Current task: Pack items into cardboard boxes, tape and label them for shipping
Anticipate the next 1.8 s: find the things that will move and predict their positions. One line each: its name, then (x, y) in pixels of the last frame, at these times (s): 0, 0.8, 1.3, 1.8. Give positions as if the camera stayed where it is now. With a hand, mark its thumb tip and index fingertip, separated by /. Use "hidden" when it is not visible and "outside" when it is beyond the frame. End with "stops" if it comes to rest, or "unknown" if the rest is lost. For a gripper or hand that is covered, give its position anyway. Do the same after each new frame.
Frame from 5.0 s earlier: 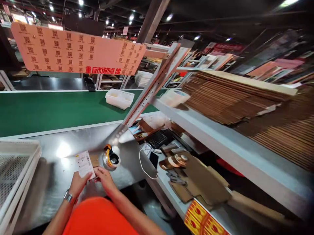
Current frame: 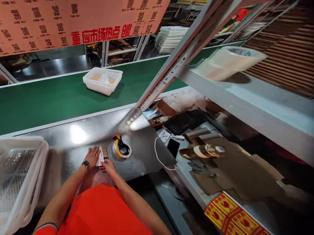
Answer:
white shipping label: (100, 157) (101, 149) (100, 149) (99, 148)
left hand: (97, 157)/(101, 151) (100, 153)/(100, 146) (98, 155)/(99, 144) (92, 155)/(89, 140)
right hand: (97, 160)/(101, 162) (100, 156)/(103, 159) (110, 149)/(106, 156) unknown

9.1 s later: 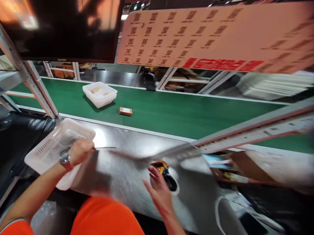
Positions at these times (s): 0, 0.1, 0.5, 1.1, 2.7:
folding brown cardboard box: (102, 148) (125, 173) (142, 180) (143, 183) (141, 184)
left hand: (94, 149)/(91, 151) (113, 165)/(111, 166) (132, 167)/(122, 160) (139, 187)/(131, 170) (138, 185)/(127, 172)
right hand: (144, 180)/(148, 170) (134, 180)/(136, 165) (156, 190)/(148, 183) unknown

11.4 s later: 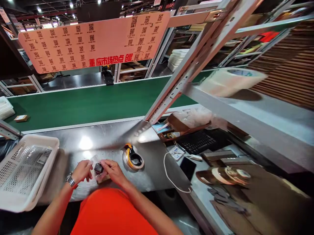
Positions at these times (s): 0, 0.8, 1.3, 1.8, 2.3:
folding brown cardboard box: (103, 178) (103, 178) (105, 171) (101, 169) (102, 171)
small dark item in clear plastic: (98, 168) (109, 166) (110, 171) (103, 170) (101, 168)
left hand: (96, 160)/(94, 170) (104, 174)/(108, 171) (107, 175)/(109, 175) (98, 169)/(102, 166) (97, 175)/(94, 171)
right hand: (101, 162)/(99, 170) (110, 174)/(108, 175) (113, 168)/(115, 171) (104, 172)/(104, 174) (106, 178)/(104, 174)

